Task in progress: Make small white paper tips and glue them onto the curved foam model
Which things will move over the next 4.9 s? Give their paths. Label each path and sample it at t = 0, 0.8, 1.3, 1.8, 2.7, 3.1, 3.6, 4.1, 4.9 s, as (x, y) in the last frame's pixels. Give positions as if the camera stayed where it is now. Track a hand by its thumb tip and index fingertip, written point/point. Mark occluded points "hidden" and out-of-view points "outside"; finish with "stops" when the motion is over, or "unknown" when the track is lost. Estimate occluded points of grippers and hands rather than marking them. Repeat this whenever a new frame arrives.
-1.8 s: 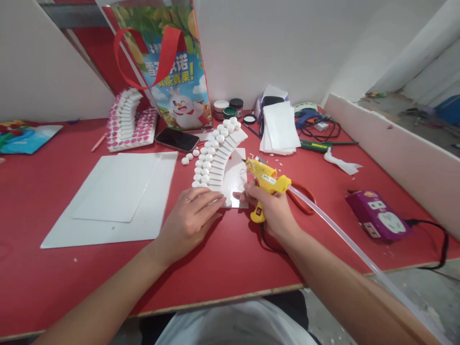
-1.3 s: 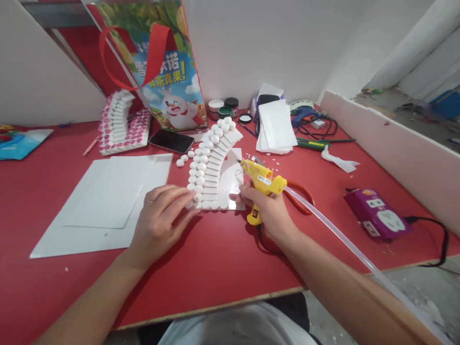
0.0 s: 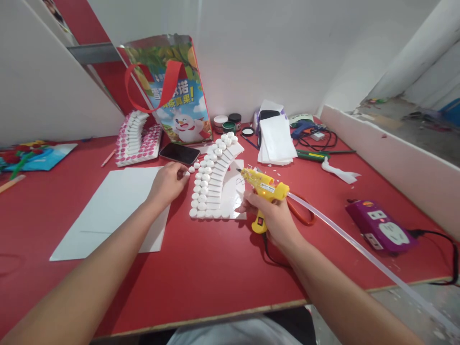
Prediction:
yellow hot glue gun: (267, 187) (269, 184) (268, 183) (267, 183) (259, 196) (257, 196) (256, 196) (254, 198) (277, 195)
small white paper tip: (186, 172) (220, 188) (223, 196) (219, 193) (208, 182) (212, 184) (213, 184) (211, 182) (216, 189)
left hand: (188, 174)/(188, 174) (219, 190)/(228, 179) (226, 201)/(225, 191) (222, 200)/(225, 183) (212, 184)/(208, 177) (213, 188)/(213, 179) (213, 188)/(213, 178) (212, 187)/(210, 178) (217, 191)/(214, 183)
right hand: (244, 193)/(250, 200) (247, 190)/(252, 195) (246, 190)/(251, 195) (246, 190)/(251, 193) (237, 206)/(243, 220) (235, 210)/(245, 223) (234, 209)/(248, 224) (232, 210)/(247, 227) (255, 202)/(257, 211)

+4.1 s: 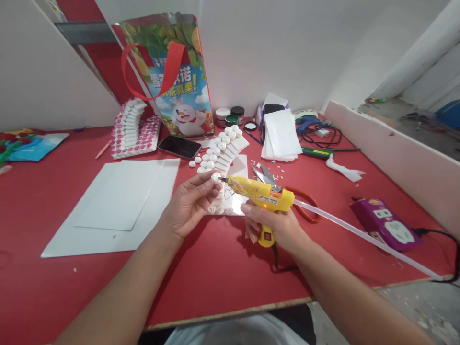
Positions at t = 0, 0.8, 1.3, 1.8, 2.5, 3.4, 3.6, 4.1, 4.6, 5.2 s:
yellow hot glue gun: (264, 195) (289, 192) (338, 178) (329, 179) stops
small white paper tip: (216, 177) (221, 184) (225, 188) (231, 192) (238, 202) (248, 229) (248, 232) (245, 214) (239, 208) (238, 211)
left hand: (218, 182)/(215, 173) (223, 187)/(220, 178) (226, 190)/(225, 182) (230, 196)/(231, 184) (241, 205)/(240, 198) (249, 232)/(253, 212) (247, 235)/(254, 212) (217, 197)/(221, 175) (222, 205)/(229, 203) (228, 210)/(232, 212)
right hand: (240, 207)/(255, 225) (265, 199)/(265, 209) (316, 176)/(318, 183) (314, 186)/(327, 201) (318, 195)/(332, 206) (257, 237)/(244, 226) (257, 238)/(246, 231) (254, 219)/(251, 216) (245, 213)/(244, 210) (243, 215)/(242, 211)

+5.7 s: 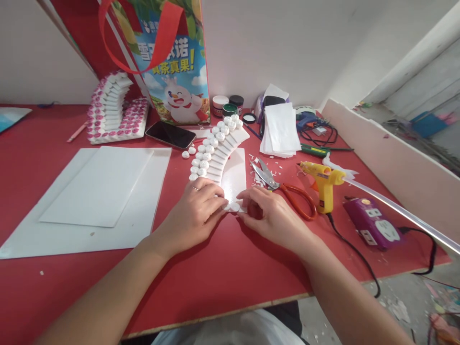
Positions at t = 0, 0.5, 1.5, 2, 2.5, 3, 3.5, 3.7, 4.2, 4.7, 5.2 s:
yellow hot glue gun: (324, 178) (324, 178) (324, 178) (324, 178) (324, 178) (324, 178) (324, 178) (325, 177) (340, 177) (328, 198) (303, 204)
small white paper tip: (192, 150) (192, 150) (192, 150) (192, 150) (191, 150) (189, 149) (210, 162) (217, 166) (226, 180) (232, 188) (232, 188)
left hand: (225, 206)/(230, 208) (222, 207)/(228, 207) (162, 169)/(171, 158) (164, 169)/(170, 160) (190, 152)/(193, 146) (190, 149)/(189, 148) (207, 159)/(216, 162) (213, 162)/(223, 167) (229, 187)/(229, 171) (238, 196)/(233, 180) (238, 197)/(233, 182)
right hand: (241, 212)/(238, 203) (255, 196)/(245, 195) (236, 212)/(232, 206) (237, 210)/(231, 205) (268, 209)/(261, 206) (296, 214)/(292, 212) (324, 195)/(330, 195) (318, 190)/(326, 194) (319, 185)/(322, 196) (315, 201)/(300, 217) (287, 211)/(289, 242)

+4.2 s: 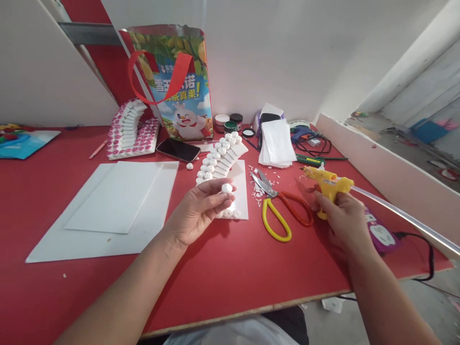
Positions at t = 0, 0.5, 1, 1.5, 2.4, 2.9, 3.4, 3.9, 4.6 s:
yellow hot glue gun: (330, 184) (314, 203) (293, 208) (291, 208) (290, 206) (289, 206) (323, 188) (321, 189) (321, 193)
small white paper tip: (226, 189) (233, 196) stops
left hand: (229, 195)/(229, 181) (237, 202)/(233, 189) (237, 203)/(233, 190) (235, 200)/(232, 189) (236, 201)/(230, 193) (234, 197)/(228, 189) (232, 197)/(227, 189) (234, 200)/(227, 193) (233, 194)/(225, 195)
right hand: (312, 192)/(316, 203) (302, 205)/(293, 221) (278, 214)/(284, 243) (275, 216)/(285, 245) (275, 213)/(281, 240) (274, 214)/(278, 239) (305, 192)/(310, 203) (307, 195)/(321, 209) (320, 222)/(331, 205)

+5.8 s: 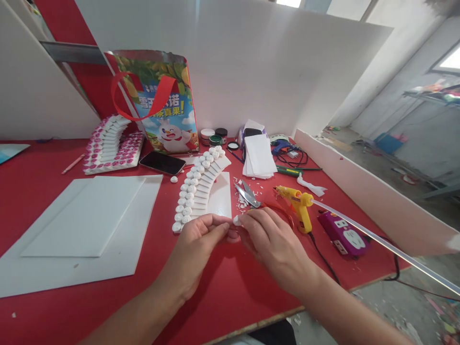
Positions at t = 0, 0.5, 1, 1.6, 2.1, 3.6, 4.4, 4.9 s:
small white paper tip: (237, 220) (236, 222) (229, 225) stops
left hand: (236, 221)/(235, 224) (207, 210)/(211, 208) (214, 227)/(224, 227) (217, 228)/(224, 226) (220, 227)/(224, 225) (220, 227)/(224, 222) (160, 189)/(155, 172) (176, 178)/(180, 174)
right hand: (247, 228)/(238, 224) (236, 222)/(240, 226) (231, 229)/(235, 231) (237, 230)/(232, 221) (231, 229)/(223, 222) (229, 230)/(228, 225) (248, 189)/(240, 184) (245, 190)/(236, 184)

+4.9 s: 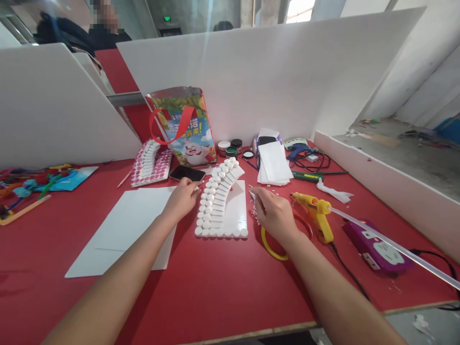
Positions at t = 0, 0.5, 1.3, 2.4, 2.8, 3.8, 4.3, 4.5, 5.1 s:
small white paper tip: (196, 188) (185, 202) hidden (227, 205) (234, 203) (230, 213) (230, 211) (224, 208) (252, 245)
left hand: (197, 187)/(200, 183) (186, 199)/(188, 196) unknown
right hand: (257, 197)/(249, 192) (253, 199)/(245, 193) (250, 202)/(243, 195) (230, 211)/(235, 205) (233, 207)/(236, 207) (224, 215)/(233, 217) (230, 212)/(233, 216) (234, 214)/(233, 215) (322, 235)/(327, 240)

